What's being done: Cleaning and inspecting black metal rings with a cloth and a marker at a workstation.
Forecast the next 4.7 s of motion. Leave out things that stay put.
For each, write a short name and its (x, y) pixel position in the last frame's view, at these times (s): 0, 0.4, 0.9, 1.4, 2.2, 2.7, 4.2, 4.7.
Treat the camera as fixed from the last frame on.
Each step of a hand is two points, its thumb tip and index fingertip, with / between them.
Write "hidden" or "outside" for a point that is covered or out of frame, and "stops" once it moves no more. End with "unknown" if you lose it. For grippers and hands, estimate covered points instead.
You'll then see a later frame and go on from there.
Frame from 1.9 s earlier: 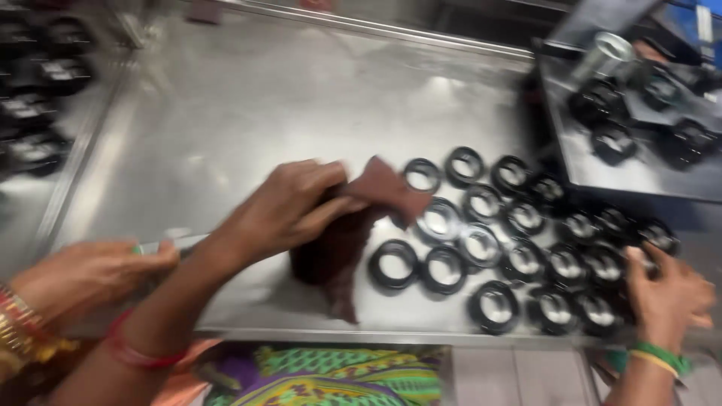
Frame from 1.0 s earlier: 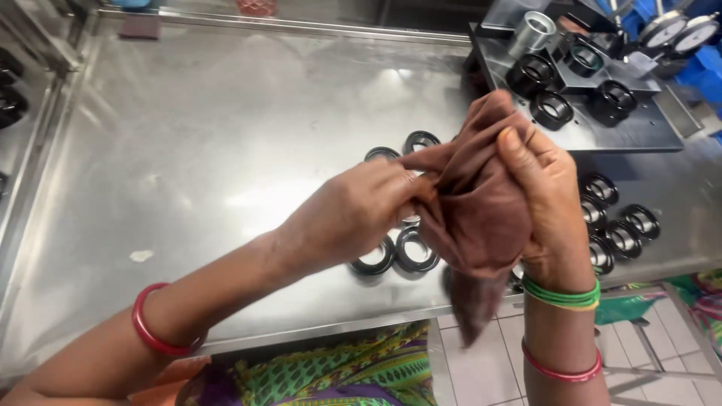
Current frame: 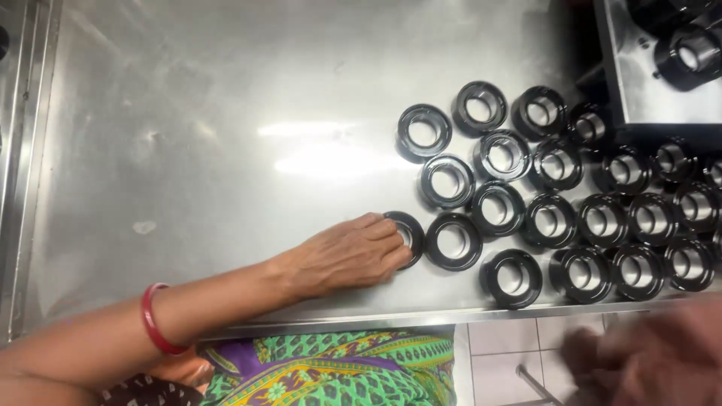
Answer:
maroon cloth: (654, 355) (466, 249) (404, 271) (404, 288) (524, 273) (502, 253) (382, 270) (435, 260)
black metal ring: (397, 239) (367, 205) (361, 215) (391, 243) (352, 182) (270, 36) stops
black metal ring: (424, 131) (424, 131) (424, 131) (424, 131) (424, 131) (406, 144) (398, 223) (447, 233)
left hand: (386, 291)/(394, 261) (389, 227)/(365, 216) (342, 190)/(356, 221) (357, 200)/(383, 213) (361, 204)/(357, 166) (411, 189)/(396, 170) (360, 175)/(413, 198) (413, 242)/(412, 251)
right hand: (533, 322)/(554, 267) (444, 255)/(456, 207) (391, 278)/(391, 265) (429, 218)/(391, 229) (523, 275)/(530, 241) (497, 249)/(520, 220) (398, 280)/(392, 258) (405, 260)/(443, 213)

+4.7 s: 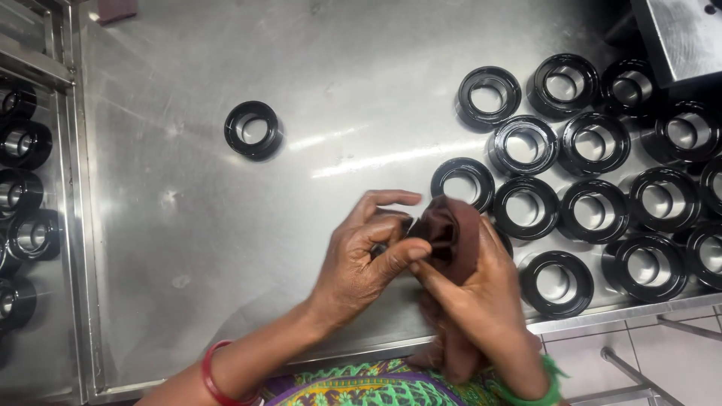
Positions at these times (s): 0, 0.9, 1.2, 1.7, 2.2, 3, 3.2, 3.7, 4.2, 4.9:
maroon cloth: (451, 254) (482, 236) (450, 286) (462, 295) (440, 258) (663, 264) (565, 256) (476, 278) (458, 245) (597, 281)
black metal ring: (426, 235) (192, 118) stops
black metal ring: (463, 185) (438, 220) (423, 217) (472, 248) (406, 245) (216, 167) stops
black metal ring: (496, 246) (496, 246) (496, 246) (496, 246) (496, 246) (507, 232) (491, 216) (442, 218) (435, 246) (390, 182)
left hand: (413, 242)/(423, 249) (438, 184)/(439, 210) (397, 178)/(412, 210) (443, 189)/(460, 225) (382, 205)/(414, 203) (497, 276)/(496, 238) (498, 234)/(469, 231) (429, 199)/(434, 230) (468, 282)/(453, 265) (418, 227)/(409, 187)
right hand: (421, 259)/(453, 205) (454, 234)/(465, 208) (429, 277)/(424, 261) (477, 224)/(465, 232) (410, 263)/(420, 236) (651, 264)/(672, 234) (559, 258)/(574, 224) (452, 269)/(440, 238) (443, 240)/(455, 207) (582, 257)/(601, 233)

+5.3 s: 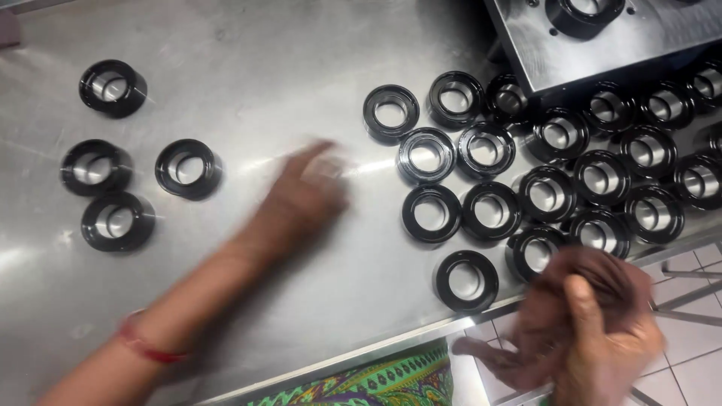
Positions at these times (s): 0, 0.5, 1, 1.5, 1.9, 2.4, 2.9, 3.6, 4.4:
maroon cloth: (570, 310) (414, 249) (384, 255) (379, 291) (378, 276) (382, 272) (466, 264) (479, 258) (375, 310)
black metal ring: (431, 213) (357, 236) (323, 243) (296, 251) (285, 247) (235, 281) (212, 263) (142, 223) (142, 223)
black metal ring: (390, 113) (390, 113) (390, 113) (390, 113) (390, 113) (390, 113) (390, 113) (359, 175) (315, 319)
left hand: (344, 200)/(338, 194) (354, 188)/(363, 225) (338, 237)/(359, 255) (308, 199)/(338, 216) (318, 229)/(331, 200) (287, 218)/(350, 209) (307, 274)/(288, 226) (399, 199)/(382, 178) (329, 256)/(350, 279)
right hand: (571, 279)/(584, 263) (399, 263)/(406, 236) (376, 259)/(365, 221) (362, 269)/(363, 241) (355, 264)/(370, 237) (387, 277)/(374, 249) (474, 260)/(469, 235) (474, 241)/(478, 222) (367, 259)/(363, 256)

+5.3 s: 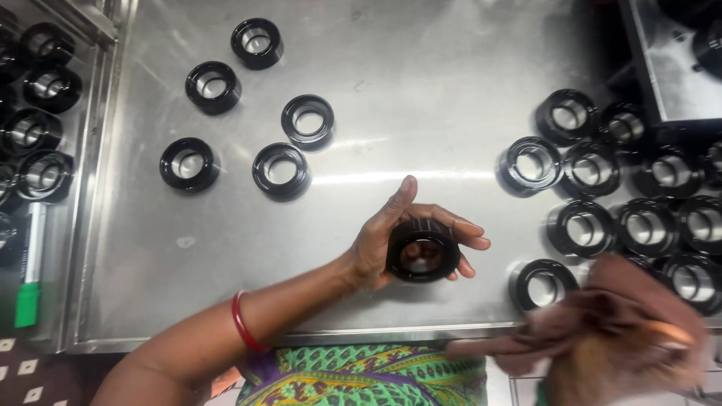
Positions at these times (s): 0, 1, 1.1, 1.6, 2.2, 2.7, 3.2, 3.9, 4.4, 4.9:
maroon cloth: (598, 310) (582, 308) (546, 288) (433, 294) (441, 317) (450, 288) (561, 294) (512, 278) (440, 290) (453, 319)
black metal ring: (423, 249) (246, 134) stops
black metal ring: (531, 165) (494, 197) (477, 206) (420, 230) (439, 272) (443, 248) (347, 167) (272, 174) stops
black metal ring: (543, 288) (543, 288) (543, 288) (543, 288) (543, 288) (543, 288) (543, 288) (401, 232) (433, 220) (480, 263)
left hand: (398, 172)/(471, 224) (510, 232)/(498, 204) (492, 222)/(472, 215) (404, 195)/(421, 227) (443, 218)/(450, 232) (423, 214)/(459, 222) (393, 206)/(385, 165) (411, 281)/(406, 248) (400, 193)/(406, 223) (444, 224)/(441, 262)
right hand: (651, 314)/(574, 295) (589, 277)/(605, 260) (550, 267)/(564, 251) (417, 272)/(408, 259) (469, 232)/(446, 250) (437, 283)/(457, 258) (544, 279)/(558, 284) (502, 246)/(512, 233) (427, 293)/(435, 277) (493, 239)/(454, 261)

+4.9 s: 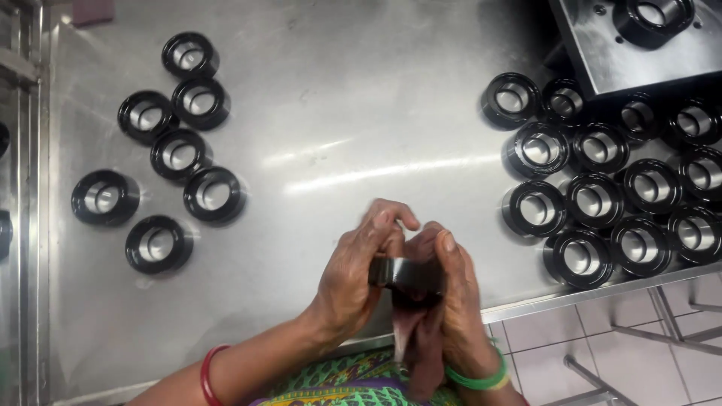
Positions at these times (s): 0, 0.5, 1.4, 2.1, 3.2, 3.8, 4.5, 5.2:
maroon cloth: (420, 316) (408, 305) (403, 247) (424, 272) (418, 290) (411, 289) (411, 296) (599, 307)
black metal ring: (406, 274) (368, 268) (383, 276) (403, 263) (394, 271) (375, 281) (385, 250) (247, 142)
left hand: (396, 225)/(401, 262) (361, 207)/(396, 231) (420, 309)/(407, 282) (421, 315)/(410, 288) (412, 326)/(410, 287) (405, 325)/(392, 292) (382, 289)/(391, 268) (269, 158)/(257, 134)
right hand: (449, 232)/(416, 258) (444, 224)/(404, 252) (385, 271)/(408, 230) (395, 254)/(396, 225) (400, 260)/(396, 242) (395, 263)/(394, 237) (407, 256)/(408, 230) (631, 267)/(637, 243)

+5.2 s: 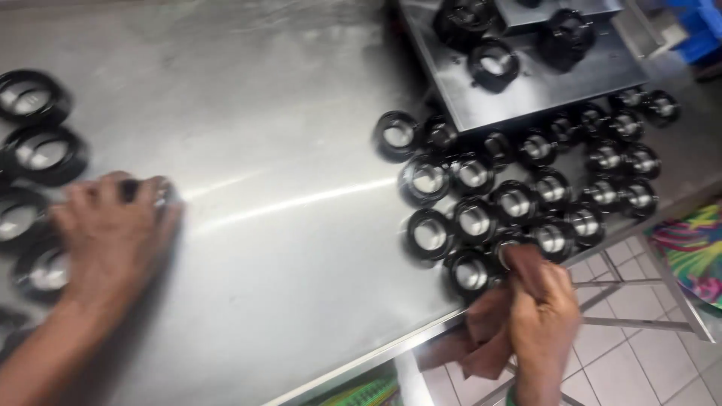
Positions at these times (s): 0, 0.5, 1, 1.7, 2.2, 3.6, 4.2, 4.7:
maroon cloth: (496, 316) (502, 255) (464, 271) (299, 314) (299, 300) (283, 319) (442, 301) (320, 334)
black metal ring: (147, 197) (132, 198) (117, 198) stops
black metal ring: (397, 134) (403, 146) (309, 212) (225, 307) (244, 312) (249, 323) (145, 281) (145, 281)
black metal ring: (430, 233) (430, 233) (358, 292) hidden hidden hidden (321, 323) (265, 322)
black metal ring: (426, 178) (430, 193) (364, 233) (306, 265) stops
black metal ring: (469, 274) (465, 292) (414, 276) (370, 290) stops
black metal ring: (475, 220) (476, 238) (409, 220) (354, 240) stops
black metal ring: (470, 173) (481, 190) (401, 176) (345, 191) stops
black metal ring: (516, 203) (522, 218) (444, 195) (393, 202) stops
black metal ring: (440, 133) (446, 143) (347, 183) (301, 212) stops
left hand: (176, 210)/(161, 187) (483, 213)/(481, 164) (379, 239)/(380, 202) (216, 262)/(231, 281) (257, 286)/(272, 303) (225, 277)/(286, 265) (306, 356)/(311, 331) (250, 276)/(263, 309)
right hand: (514, 278)/(515, 256) (492, 260)/(498, 231) (433, 240)/(430, 210) (275, 308)/(269, 280) (281, 291)/(284, 279) (272, 314)/(267, 293) (454, 281)/(452, 254) (323, 347)/(313, 314)

